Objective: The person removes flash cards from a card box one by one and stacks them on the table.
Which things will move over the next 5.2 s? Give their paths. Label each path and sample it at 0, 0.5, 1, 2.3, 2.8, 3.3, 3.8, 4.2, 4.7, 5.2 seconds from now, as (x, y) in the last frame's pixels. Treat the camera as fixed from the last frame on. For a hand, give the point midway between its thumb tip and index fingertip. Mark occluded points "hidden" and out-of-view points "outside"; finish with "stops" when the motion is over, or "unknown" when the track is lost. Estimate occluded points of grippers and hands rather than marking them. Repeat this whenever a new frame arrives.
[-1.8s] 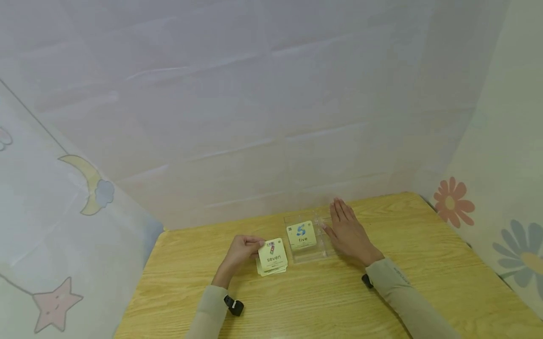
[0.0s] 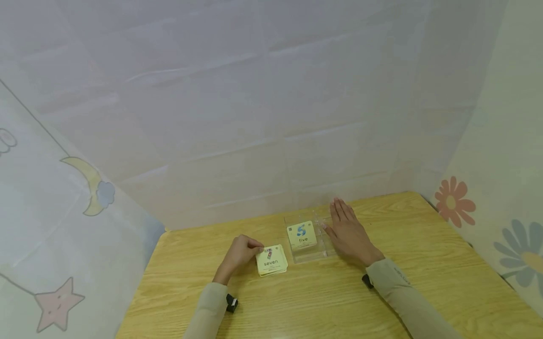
left hand: (268, 250) (267, 248) (268, 245) (286, 227) (296, 223) (301, 227) (304, 229) (305, 232) (306, 233) (308, 236)

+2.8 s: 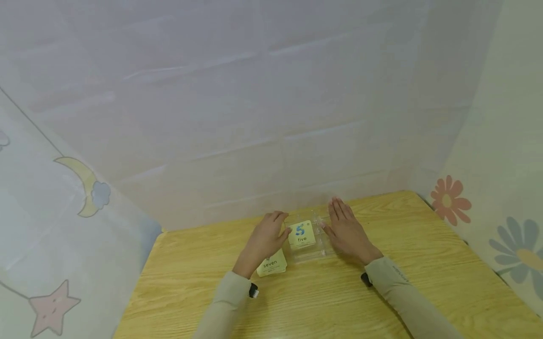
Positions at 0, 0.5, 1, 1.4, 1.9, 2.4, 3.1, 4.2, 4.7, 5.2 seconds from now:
yellow number five flash card: (301, 234) (301, 234) (304, 234) (304, 234) (305, 236) (306, 238) (303, 237) (296, 232) (289, 235) (282, 241)
left hand: (295, 223) (300, 226) (303, 229) (304, 231) (305, 233) (308, 235) (304, 234) (293, 227) (285, 229) (278, 235)

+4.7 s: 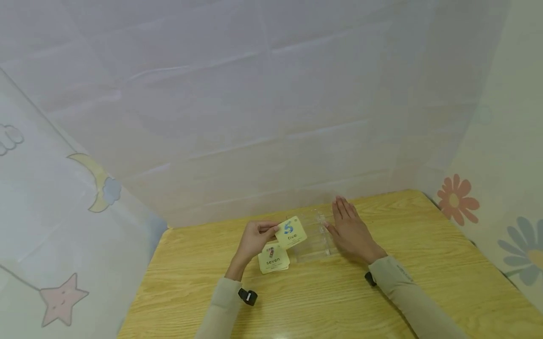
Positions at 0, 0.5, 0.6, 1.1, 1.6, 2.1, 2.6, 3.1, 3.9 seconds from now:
yellow number five flash card: (290, 233) (283, 239) (282, 242) (276, 247) (274, 253) stops
left hand: (286, 227) (279, 233) (278, 234) (272, 239) (270, 246) (271, 247) (272, 247) (270, 248) (267, 237)

